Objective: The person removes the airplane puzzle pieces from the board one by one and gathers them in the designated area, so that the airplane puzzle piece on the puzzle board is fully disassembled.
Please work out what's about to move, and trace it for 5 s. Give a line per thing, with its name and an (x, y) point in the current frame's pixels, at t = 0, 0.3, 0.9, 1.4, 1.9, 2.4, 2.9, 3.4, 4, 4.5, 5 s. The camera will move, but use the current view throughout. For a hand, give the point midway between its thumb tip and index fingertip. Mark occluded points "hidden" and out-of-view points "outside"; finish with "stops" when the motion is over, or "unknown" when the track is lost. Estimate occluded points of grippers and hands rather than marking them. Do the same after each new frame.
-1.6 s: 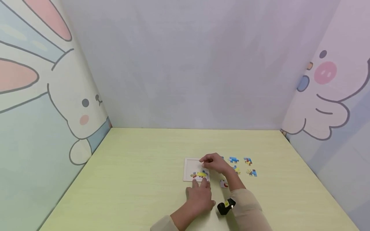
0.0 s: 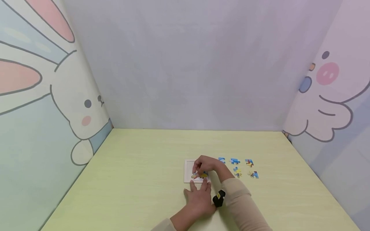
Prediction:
yellow, red and white puzzle piece: (197, 176) (197, 176) (197, 176) (197, 176) (197, 174) (198, 172) (200, 170) (213, 170) (229, 174) (236, 180) (241, 185)
left hand: (214, 198) (215, 198) (215, 198) (215, 198) (215, 198) (213, 198) (213, 197) (213, 199) (208, 194) (197, 186) (190, 176)
right hand: (195, 177) (196, 175) (197, 176) (196, 176) (196, 173) (198, 171) (199, 170) (214, 170) (230, 175) (239, 180) (244, 185)

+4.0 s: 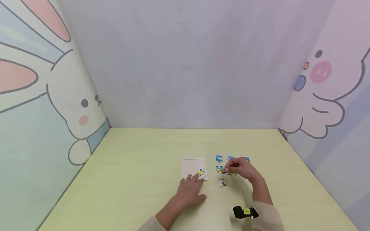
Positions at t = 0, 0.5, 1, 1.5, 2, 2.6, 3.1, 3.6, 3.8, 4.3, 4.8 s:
yellow, red and white puzzle piece: (226, 171) (233, 177) (238, 182) stops
left hand: (205, 191) (195, 183) (188, 174) stops
right hand: (227, 172) (236, 177) (241, 182) (239, 183) (238, 183) (236, 182) (228, 175) (218, 173) (214, 172) (204, 174) (203, 177)

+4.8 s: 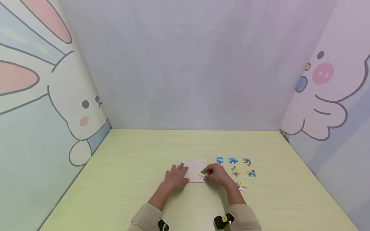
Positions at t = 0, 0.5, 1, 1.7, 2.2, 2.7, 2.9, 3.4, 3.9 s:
yellow, blue and white corner puzzle piece: (202, 175) (202, 175) (202, 174) (204, 172) (210, 175) (223, 177) (229, 178) (244, 181) (254, 184)
right hand: (203, 179) (204, 179) (205, 176) (206, 173) (212, 176) (226, 179) (232, 179) (248, 182) (259, 184)

